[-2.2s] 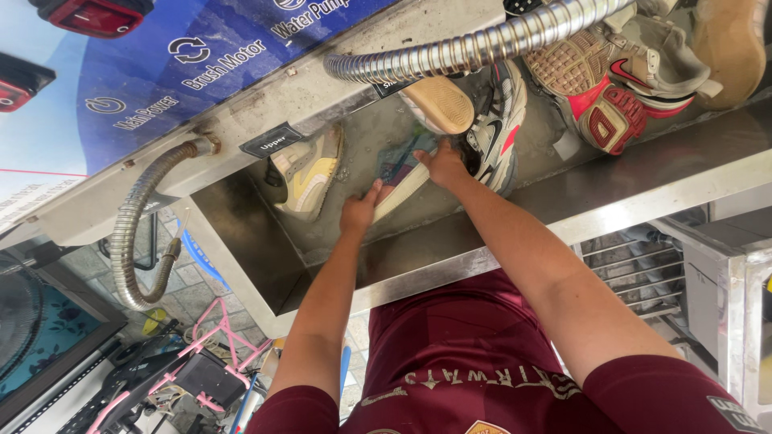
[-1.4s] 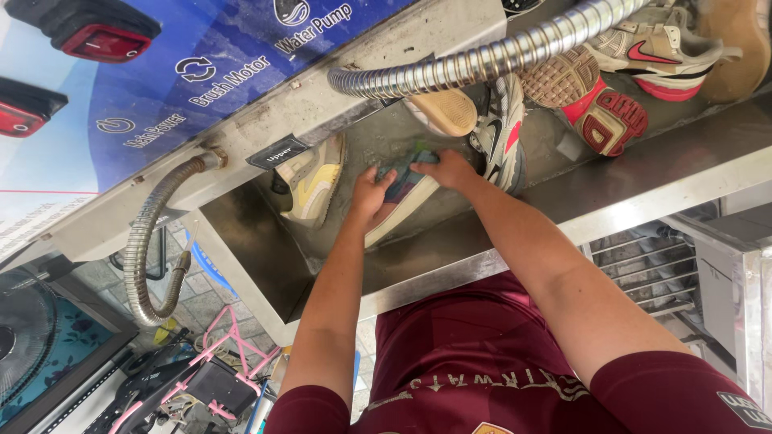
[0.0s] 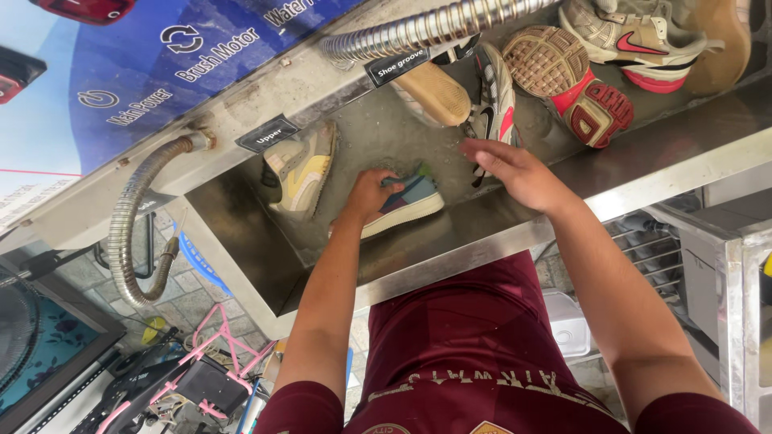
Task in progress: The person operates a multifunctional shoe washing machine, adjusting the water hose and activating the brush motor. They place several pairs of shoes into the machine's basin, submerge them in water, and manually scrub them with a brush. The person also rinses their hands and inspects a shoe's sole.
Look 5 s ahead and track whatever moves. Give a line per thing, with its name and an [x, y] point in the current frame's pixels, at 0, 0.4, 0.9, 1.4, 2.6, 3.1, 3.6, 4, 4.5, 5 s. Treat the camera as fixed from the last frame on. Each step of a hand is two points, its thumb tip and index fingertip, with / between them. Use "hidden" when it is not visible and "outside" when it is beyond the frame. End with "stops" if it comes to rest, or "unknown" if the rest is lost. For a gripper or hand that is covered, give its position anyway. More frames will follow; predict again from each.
blue, teal and pink sneaker: [396, 204] [394, 204] [396, 209] [387, 207] [387, 199] [391, 199] [424, 175] stops
grey and yellow sneaker: [302, 169] [302, 169] [302, 169] [302, 169] [302, 169] [302, 169] [302, 169] [317, 160] [349, 147] [397, 160]
left hand: [403, 186]/[397, 180] [387, 178]/[390, 177] [392, 184]/[392, 179] [382, 223]/[375, 191] [387, 210]/[383, 186] [402, 206]/[395, 202] [347, 179]/[332, 169] [327, 187]/[305, 183] [387, 182]/[371, 167] [402, 174]/[396, 161]
right hand: [481, 154]/[466, 143] [518, 172]/[518, 154] [521, 179]/[520, 176] [523, 177]/[525, 176] [526, 175]/[529, 177] [529, 174]/[531, 177] [529, 175]/[531, 176] [530, 174]/[532, 177] [525, 180]/[535, 171] [612, 281]/[621, 270]

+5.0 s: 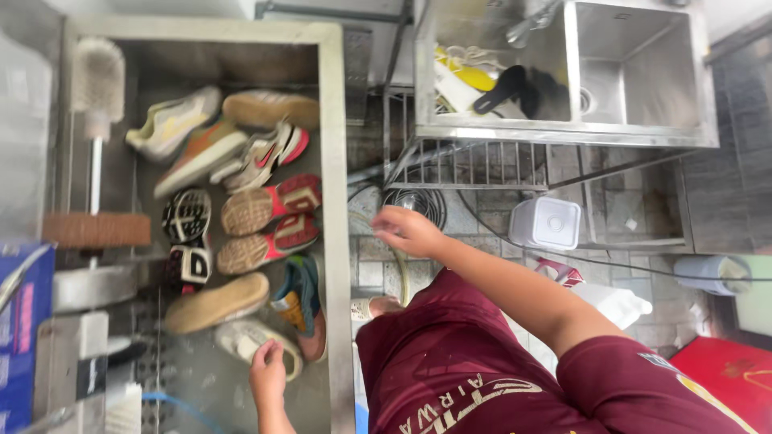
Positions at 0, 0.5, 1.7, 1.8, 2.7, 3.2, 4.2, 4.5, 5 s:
grey and yellow sneaker: [257, 346] hidden hidden hidden [497, 68] stops
left hand: [278, 343]/[272, 340] [334, 280]/[322, 275] [454, 142]/[452, 142] [468, 127]/[465, 127] [500, 34]/[508, 37] [491, 23]/[499, 35] [504, 34]/[497, 44] [505, 31]/[494, 34] [512, 47]/[507, 49]
right hand: [380, 238]/[376, 228] [534, 232]/[536, 227] [604, 91]/[608, 81] [607, 54]/[616, 37] [561, 40]/[561, 29] [537, 55]/[529, 35] [496, 38]/[477, 48] [511, 34]/[484, 48] [520, 8]/[495, 28]

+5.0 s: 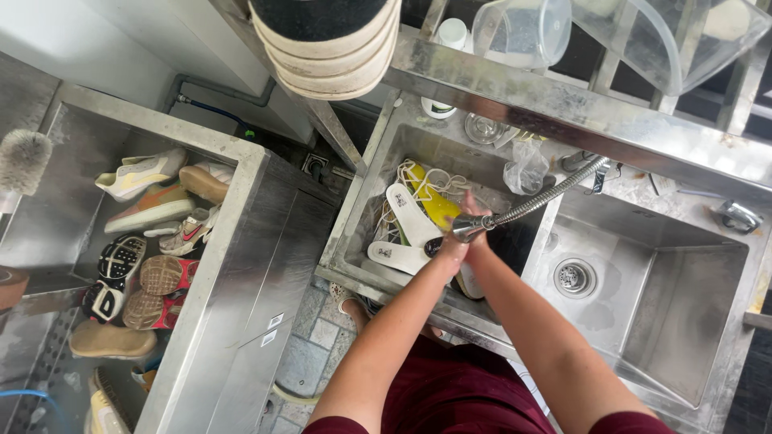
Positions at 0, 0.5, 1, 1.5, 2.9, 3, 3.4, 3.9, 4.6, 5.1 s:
black Adidas sneaker with white stripes: hidden hidden hidden hidden outside outside outside outside [693, 336] [579, 335]
left hand: [469, 213]/[475, 207] [457, 199]/[471, 204] [411, 216]/[422, 231] [418, 225]/[425, 232] [436, 204]/[438, 221] [440, 210]/[443, 217] [428, 228]/[427, 225] [381, 242]/[382, 241] [474, 308]/[495, 270] [520, 326]/[528, 223]
right hand: [471, 187]/[455, 188] [487, 209]/[470, 207] [439, 205]/[439, 210] [449, 195]/[450, 212] [572, 246]/[578, 253] [602, 249]/[601, 252] outside outside outside outside/[708, 393]

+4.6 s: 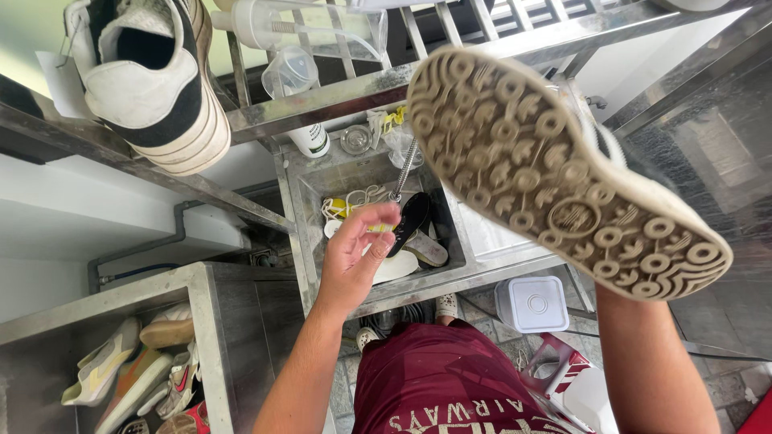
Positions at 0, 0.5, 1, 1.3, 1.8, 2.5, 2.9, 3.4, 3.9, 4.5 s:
black Adidas sneaker with white stripes: [564, 178] [503, 228] [499, 226] [468, 207] [446, 213] [470, 212] [464, 216] [470, 216] [468, 222] [443, 219]
left hand: [391, 239]/[391, 209] [403, 219]/[372, 164] [394, 223]/[362, 170] [379, 218]/[344, 163] [381, 224]/[332, 170] [394, 229]/[352, 172] [382, 228]/[350, 172] [406, 242]/[356, 174] [365, 216]/[354, 179] [329, 201]/[354, 207]
right hand: [666, 224]/[624, 179] [623, 233]/[586, 203] [611, 220]/[572, 191] [572, 207]/[542, 166] [535, 214]/[527, 157] [509, 240]/[546, 171] [506, 238]/[544, 172] [512, 246]/[536, 167] [541, 205]/[536, 184] [529, 238]/[507, 168]

